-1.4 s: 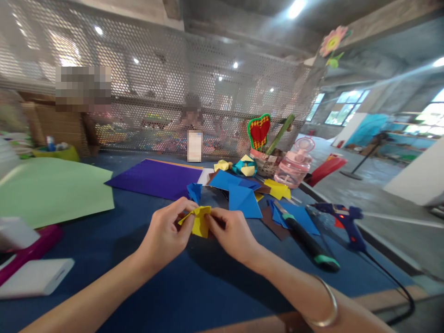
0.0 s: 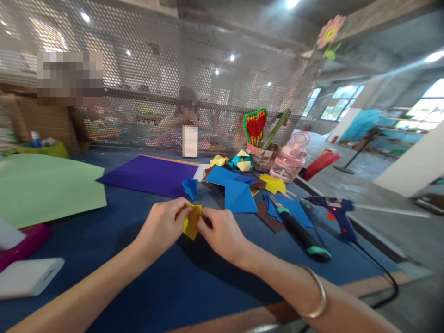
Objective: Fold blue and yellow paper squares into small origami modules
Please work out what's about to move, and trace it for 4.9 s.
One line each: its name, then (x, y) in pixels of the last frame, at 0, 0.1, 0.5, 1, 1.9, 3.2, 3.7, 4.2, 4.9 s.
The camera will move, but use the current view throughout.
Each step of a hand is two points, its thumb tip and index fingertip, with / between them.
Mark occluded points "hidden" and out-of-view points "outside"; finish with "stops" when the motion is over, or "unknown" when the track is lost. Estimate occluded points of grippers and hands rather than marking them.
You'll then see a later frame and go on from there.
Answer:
folded yellow paper: (192, 221) (192, 220) (192, 222) (192, 224) (196, 228) (196, 229) (198, 228) (203, 209) (197, 217)
left hand: (190, 208)/(192, 214) (189, 207)/(193, 209) (188, 211)/(190, 217) (185, 214)/(187, 221) (196, 213)/(192, 219) (190, 218)/(192, 222) (190, 217)/(191, 224) (205, 211)/(207, 215) (199, 230)/(205, 220)
right hand: (200, 217)/(204, 229) (201, 215)/(204, 227) (202, 219)/(206, 229) (202, 220)/(205, 229) (198, 217)/(204, 227) (200, 218)/(202, 226) (201, 217)/(201, 225) (209, 201)/(202, 198) (202, 212)/(196, 206)

